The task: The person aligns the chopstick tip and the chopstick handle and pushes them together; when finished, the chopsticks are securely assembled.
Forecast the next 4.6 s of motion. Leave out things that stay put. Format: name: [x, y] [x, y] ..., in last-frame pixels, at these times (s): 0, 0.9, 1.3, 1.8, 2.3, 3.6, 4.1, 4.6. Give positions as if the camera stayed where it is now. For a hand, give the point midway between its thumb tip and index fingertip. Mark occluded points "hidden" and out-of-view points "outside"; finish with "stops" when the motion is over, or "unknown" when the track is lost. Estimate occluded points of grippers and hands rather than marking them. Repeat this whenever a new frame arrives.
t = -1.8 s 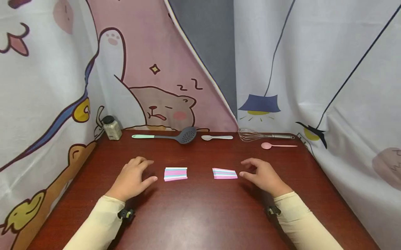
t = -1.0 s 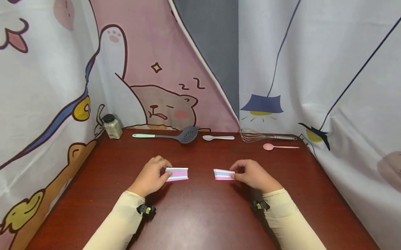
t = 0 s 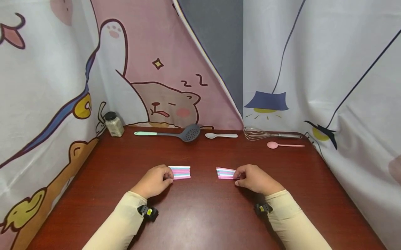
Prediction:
pink chopstick handle: [179, 178] [185, 180] [193, 182] [192, 180] [192, 179] [193, 171] stops
pink chopstick tip: [229, 178] [226, 178] [215, 179] [215, 177] [215, 177] [216, 172] stops
left hand: [176, 180] [180, 183] [188, 184] [188, 182] [188, 181] [186, 174] stops
right hand: [240, 182] [238, 182] [226, 181] [227, 177] [226, 178] [227, 174] stops

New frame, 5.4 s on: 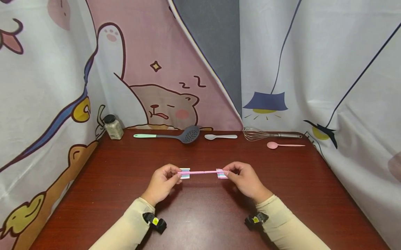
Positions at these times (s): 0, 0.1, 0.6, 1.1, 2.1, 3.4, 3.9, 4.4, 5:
pink chopstick handle: [191, 172] [191, 173] [192, 174] [192, 174] [160, 158] [146, 163] stops
pink chopstick tip: [216, 172] [215, 171] [214, 174] [214, 173] [182, 153] [163, 154] stops
left hand: [185, 175] [185, 175] [185, 176] [185, 176] [154, 161] [148, 166] [171, 177] stops
right hand: [228, 173] [228, 173] [228, 174] [228, 174] [234, 168] [238, 174] [238, 180] stops

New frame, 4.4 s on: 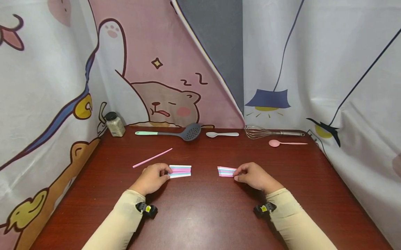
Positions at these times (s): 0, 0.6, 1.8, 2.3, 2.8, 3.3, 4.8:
pink chopstick handle: [180, 172] [180, 171] [181, 172] [187, 168] [192, 168] stops
pink chopstick tip: [229, 176] [229, 176] [229, 180] [221, 175] [217, 167] stops
left hand: [174, 175] [174, 174] [175, 174] [181, 171] [187, 170] stops
right hand: [239, 178] [239, 178] [242, 183] [235, 177] [229, 169] stops

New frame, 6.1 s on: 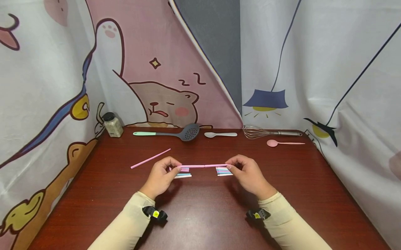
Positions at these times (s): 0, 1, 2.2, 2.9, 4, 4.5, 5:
pink chopstick handle: [192, 166] [193, 181] [190, 165] [141, 152] [147, 157] [142, 159] [142, 159]
pink chopstick tip: [216, 165] [213, 180] [214, 164] [163, 146] [162, 151] stops
left hand: [186, 168] [201, 181] [181, 166] [135, 155] [150, 160] [174, 176] [176, 179]
right hand: [231, 166] [217, 177] [230, 165] [238, 161] [240, 172] [240, 177] [240, 177]

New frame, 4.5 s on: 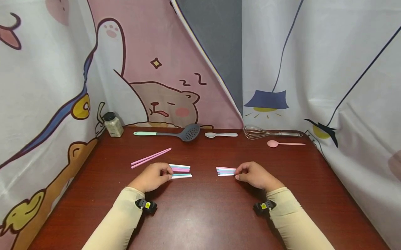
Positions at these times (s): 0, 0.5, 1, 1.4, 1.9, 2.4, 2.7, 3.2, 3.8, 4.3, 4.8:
white chopstick handle: [181, 176] [181, 176] [181, 179] [181, 182] [188, 172] [193, 171] [192, 170] [193, 170] [194, 172] [194, 172] [191, 167]
white chopstick tip: [228, 175] [228, 175] [228, 175] [229, 178] [224, 172] [217, 170] [216, 169] [217, 169] [217, 170] [217, 171] [216, 167]
left hand: [175, 176] [176, 179] [175, 182] [174, 182] [182, 176] [186, 175] [186, 174] [186, 174] [186, 175] [186, 175] [186, 168]
right hand: [240, 177] [240, 178] [240, 177] [242, 181] [238, 176] [230, 172] stops

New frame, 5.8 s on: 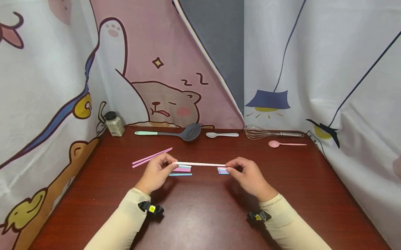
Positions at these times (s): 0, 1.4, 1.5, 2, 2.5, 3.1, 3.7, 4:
white chopstick handle: [189, 163] [143, 157] stops
white chopstick tip: [214, 165] [164, 150] stops
left hand: [180, 164] [137, 158] [137, 159] [138, 160] [168, 163] [178, 167] [179, 169] [178, 171]
right hand: [231, 168] [242, 171] [242, 171] [241, 173] [242, 174] stops

